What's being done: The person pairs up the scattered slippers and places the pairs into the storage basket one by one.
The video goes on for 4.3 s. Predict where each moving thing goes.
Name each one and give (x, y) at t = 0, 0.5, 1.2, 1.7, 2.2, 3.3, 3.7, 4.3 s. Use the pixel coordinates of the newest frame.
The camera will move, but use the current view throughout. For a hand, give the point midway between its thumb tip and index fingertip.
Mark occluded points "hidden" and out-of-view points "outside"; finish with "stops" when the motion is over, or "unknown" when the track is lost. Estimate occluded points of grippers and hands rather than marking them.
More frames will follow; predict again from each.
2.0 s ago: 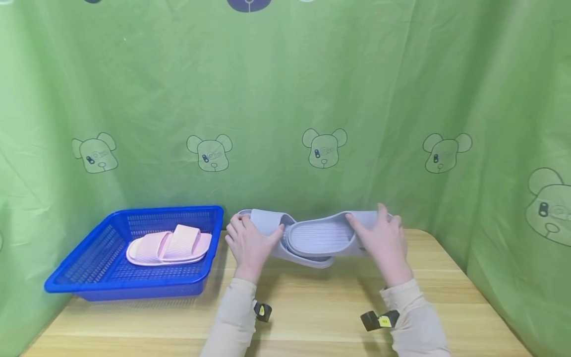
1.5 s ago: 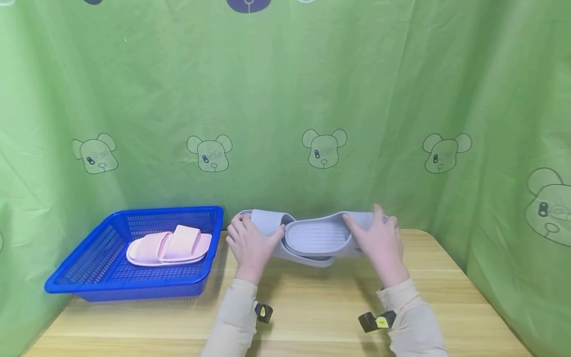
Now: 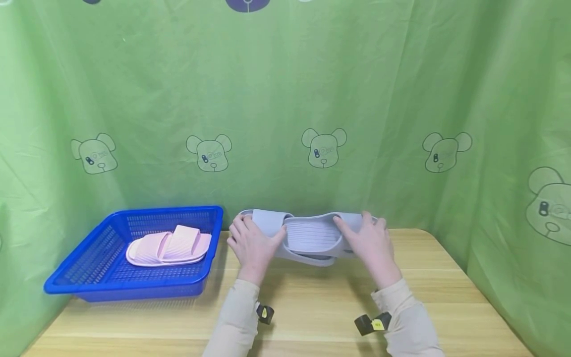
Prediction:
gray slipper: (330, 234) (328, 234) (326, 234) (325, 233) (325, 233) (318, 235) (314, 234) (311, 233)
right hand: (365, 213) (363, 214) (360, 215) (360, 214) (360, 214) (353, 216) (347, 217) (341, 226)

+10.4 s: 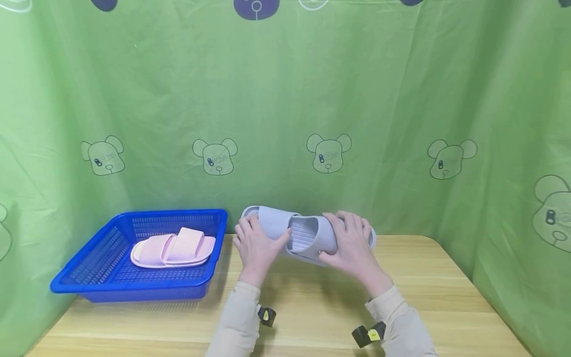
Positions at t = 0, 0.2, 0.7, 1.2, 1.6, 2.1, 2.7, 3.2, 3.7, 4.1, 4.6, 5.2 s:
gray slipper: (280, 225) (280, 225) (282, 225) (282, 225) (278, 225) (272, 223) (267, 221) (263, 220) (256, 220) (248, 218) (236, 218) (222, 217)
gray slipper: (319, 237) (319, 237) (319, 237) (320, 237) (316, 237) (310, 237) (305, 236) (300, 236) (294, 234) (286, 231) (273, 229) (260, 226)
left hand: (288, 222) (289, 222) (290, 222) (291, 222) (287, 222) (281, 221) (277, 219) (273, 217) (265, 216) (258, 216) (247, 214) (233, 214)
right hand: (335, 233) (335, 233) (334, 232) (334, 233) (331, 234) (326, 234) (323, 234) (320, 235) (319, 235) (318, 235) (316, 237) (309, 240)

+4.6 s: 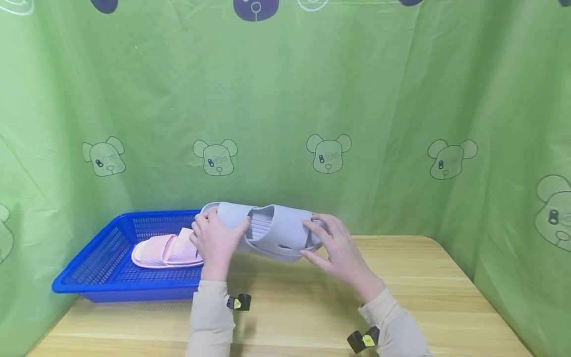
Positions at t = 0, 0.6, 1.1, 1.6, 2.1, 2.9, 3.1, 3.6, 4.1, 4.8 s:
gray slipper: (236, 218) (222, 217) (209, 217) (201, 217) (190, 217) (173, 217) (167, 217) (158, 217) (150, 216) (136, 214)
gray slipper: (273, 229) (260, 226) (246, 223) (237, 221) (228, 219) (211, 219) (206, 219) (197, 219) (190, 218) (177, 215)
left hand: (247, 214) (233, 214) (220, 214) (212, 213) (203, 212) (185, 214) (180, 214) (170, 214) (162, 213) (148, 211)
right hand: (316, 237) (309, 240) (301, 248) (295, 254) (288, 261) (279, 275) (275, 278) (263, 284) (253, 285) (237, 288)

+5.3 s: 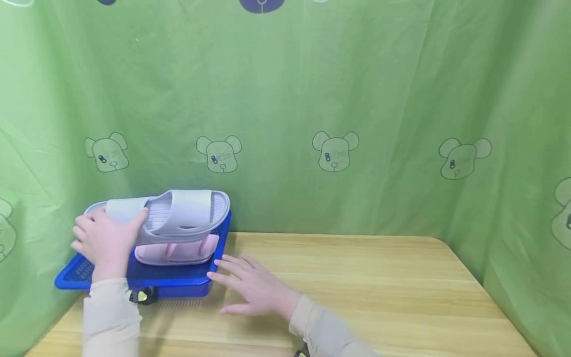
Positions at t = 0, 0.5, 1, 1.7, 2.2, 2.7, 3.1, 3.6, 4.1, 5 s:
gray slipper: (129, 212) (120, 211) (114, 213) (115, 218) (117, 223) (119, 230) (121, 233) (125, 238) (126, 244) (126, 249)
gray slipper: (171, 214) (164, 215) (159, 218) (157, 224) (159, 229) (160, 236) (162, 240) (164, 245) (164, 250) (164, 256)
left hand: (142, 210) (133, 209) (125, 211) (126, 218) (128, 222) (130, 229) (133, 233) (136, 238) (137, 242) (137, 247)
right hand: (230, 291) (220, 292) (212, 293) unknown

